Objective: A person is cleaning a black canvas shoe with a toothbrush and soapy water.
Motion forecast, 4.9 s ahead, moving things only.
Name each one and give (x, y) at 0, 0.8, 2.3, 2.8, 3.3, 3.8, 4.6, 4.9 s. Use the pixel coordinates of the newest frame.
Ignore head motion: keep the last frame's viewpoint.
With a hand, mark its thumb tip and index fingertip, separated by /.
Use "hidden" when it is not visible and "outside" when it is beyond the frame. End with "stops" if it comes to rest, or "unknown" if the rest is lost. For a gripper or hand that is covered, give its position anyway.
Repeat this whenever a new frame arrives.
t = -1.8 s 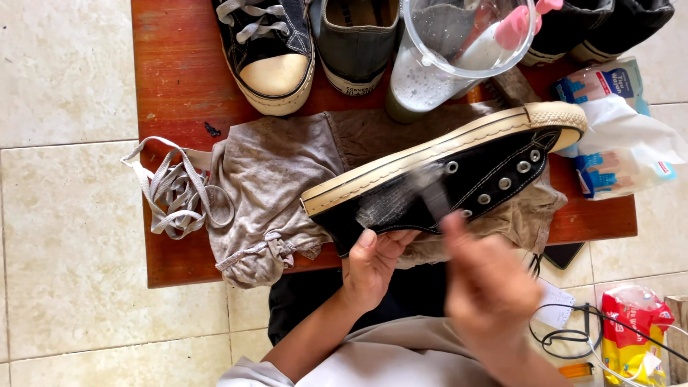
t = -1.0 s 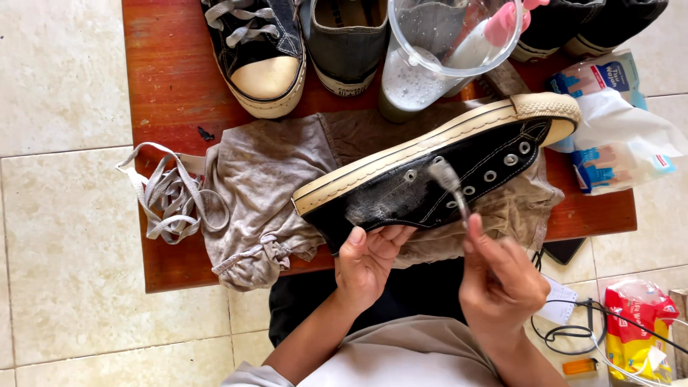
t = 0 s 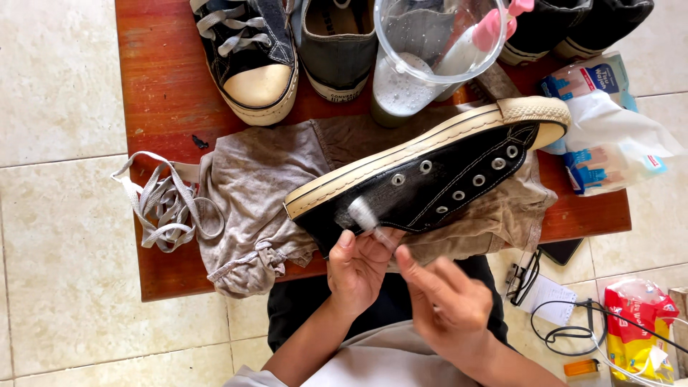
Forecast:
clear plastic toothbrush: (397, 247) (431, 214) (464, 210) (476, 197) (415, 235) (473, 209) (460, 216) (461, 208)
left hand: (346, 234)/(384, 224) (355, 240)/(394, 224) (348, 239)/(376, 208) (346, 242)/(373, 213) (341, 237)/(372, 227) (345, 235)/(374, 220) stops
right hand: (412, 267)/(404, 252) (447, 236)/(438, 219) (477, 235)/(460, 225) (483, 215)/(471, 217) (428, 254)/(420, 236) (475, 229)/(483, 216) (463, 235)/(464, 239) (462, 223)/(464, 226)

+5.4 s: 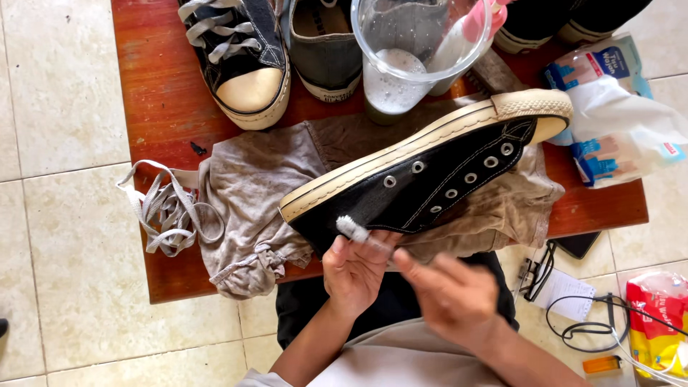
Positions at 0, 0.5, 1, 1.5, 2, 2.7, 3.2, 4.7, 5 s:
clear plastic toothbrush: (393, 252) (397, 243) (454, 200) (457, 221) (415, 244) (490, 183) (522, 20) (497, 135) (533, 126)
left hand: (337, 241)/(373, 233) (344, 240)/(390, 243) (345, 244)/(367, 230) (340, 242)/(369, 222) (340, 243)/(373, 231) (341, 245)/(371, 219) (345, 249)/(390, 229) (338, 242)/(373, 214) (341, 240)/(369, 207)
right hand: (413, 269)/(404, 254) (429, 268)/(402, 253) (461, 220)/(464, 202) (461, 240)/(464, 247) (427, 261)/(424, 246) (509, 209)/(504, 188) (496, 36)/outside (529, 187)/(518, 184) (554, 186)/(574, 181)

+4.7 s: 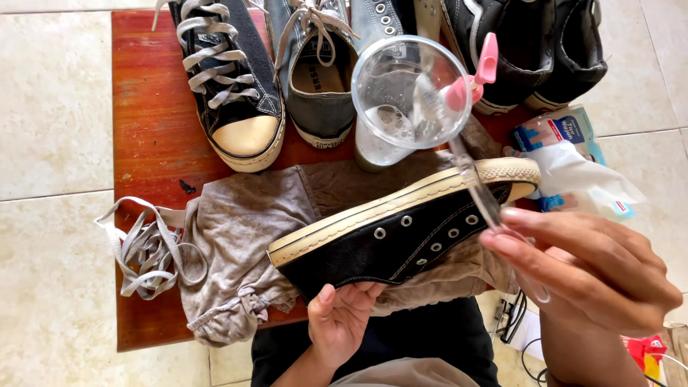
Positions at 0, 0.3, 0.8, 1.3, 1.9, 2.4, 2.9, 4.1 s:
clear plastic toothbrush: (480, 193) (513, 191) (513, 179) (431, 294) (418, 290) (448, 273) (482, 251) (494, 232)
left hand: (327, 285)/(363, 258) (331, 284)/(359, 252) (326, 281)/(364, 277) (335, 273)/(374, 276) (336, 276)/(382, 266) (336, 277)/(382, 265) (337, 275)/(377, 266) (341, 278)/(382, 263)
right hand: (510, 243)/(499, 240) (533, 246)/(550, 242) (532, 203)/(544, 174) (456, 307)/(439, 296) (447, 299)/(433, 293) (469, 294)/(455, 282) (492, 264)/(495, 250) (501, 244)/(509, 234)

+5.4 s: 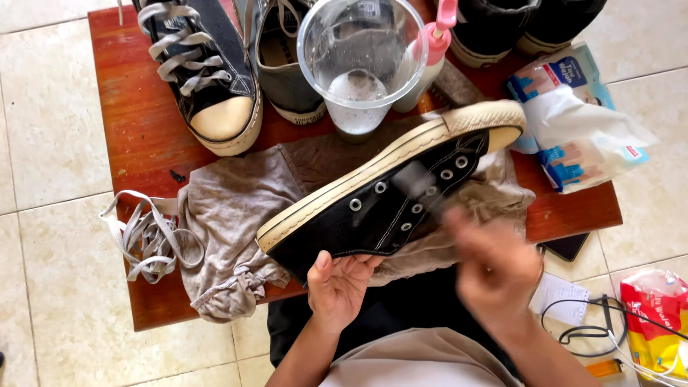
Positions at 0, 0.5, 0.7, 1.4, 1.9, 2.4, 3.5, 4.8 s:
clear plastic toothbrush: (446, 211) (476, 199) (421, 246) (433, 225) (486, 186) (430, 222) (432, 215) (443, 210)
left hand: (323, 253)/(363, 237) (324, 253)/(361, 234) (321, 253)/(363, 242) (321, 254)/(357, 237) (323, 256)/(362, 243) (324, 257)/(364, 242) (340, 259)/(386, 252) (338, 259)/(386, 248)
right hand: (476, 240)/(452, 231) (502, 232)/(488, 207) (452, 251)/(426, 244) (436, 221)/(459, 240) (501, 173)/(528, 192) (439, 220)/(469, 239) (443, 214)/(459, 239) (452, 209)/(470, 236)

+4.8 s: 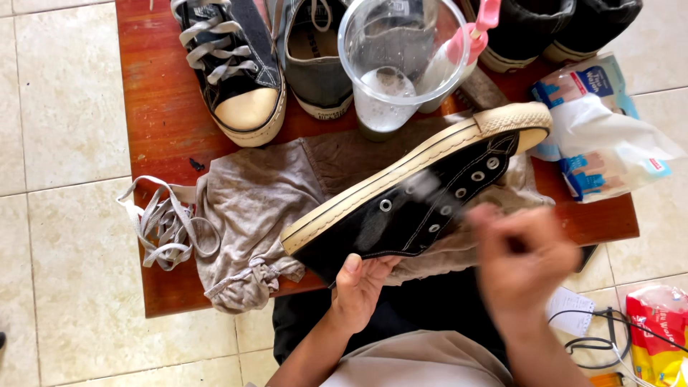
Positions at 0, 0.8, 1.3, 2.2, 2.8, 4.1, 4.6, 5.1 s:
clear plastic toothbrush: (464, 212) (422, 246) (477, 217) (511, 200) (549, 177) hidden (521, 101) (502, 107)
left hand: (353, 256)/(402, 247) (349, 257)/(388, 243) (343, 254)/(385, 240) (344, 258)/(383, 240) (343, 257)/(391, 251) (358, 254)/(412, 249) (344, 251)/(389, 250) (343, 254)/(387, 251)
right hand: (474, 211)/(491, 239) (434, 240)/(458, 264) (490, 218)/(508, 246) (528, 190)/(536, 221) (577, 162)/(599, 184) unknown

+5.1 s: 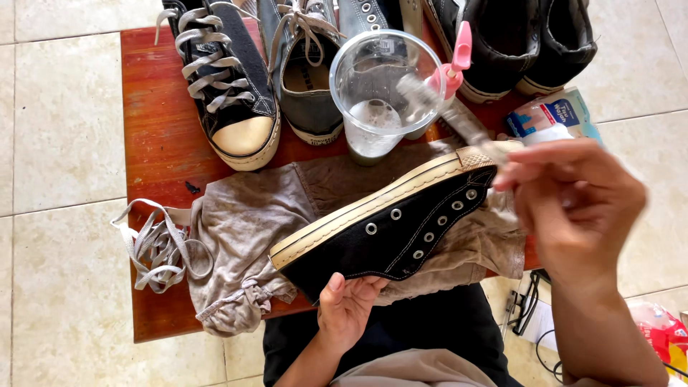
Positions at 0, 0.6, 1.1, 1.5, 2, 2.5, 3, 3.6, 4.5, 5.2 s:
clear plastic toothbrush: (479, 139) (478, 243) (516, 202) (436, 246) (512, 204) (474, 221) (446, 249) (443, 270) (431, 278) (434, 274)
left hand: (336, 275)/(379, 272) (331, 276)/(369, 265) (331, 275)/(367, 257) (330, 277)/(362, 259) (331, 275)/(361, 255) (328, 276)/(360, 259) (326, 275)/(359, 257) (324, 276)/(354, 256) (328, 275)/(361, 255) (327, 275)/(366, 262)
right hand: (520, 166)/(514, 157) (491, 257)/(484, 243) (510, 235)/(501, 219) (488, 259)/(464, 239) (511, 235)/(507, 216) (496, 245)/(482, 229) (488, 264)/(468, 244) (475, 274)/(457, 261) (470, 279)/(447, 268) (468, 276)/(449, 263)

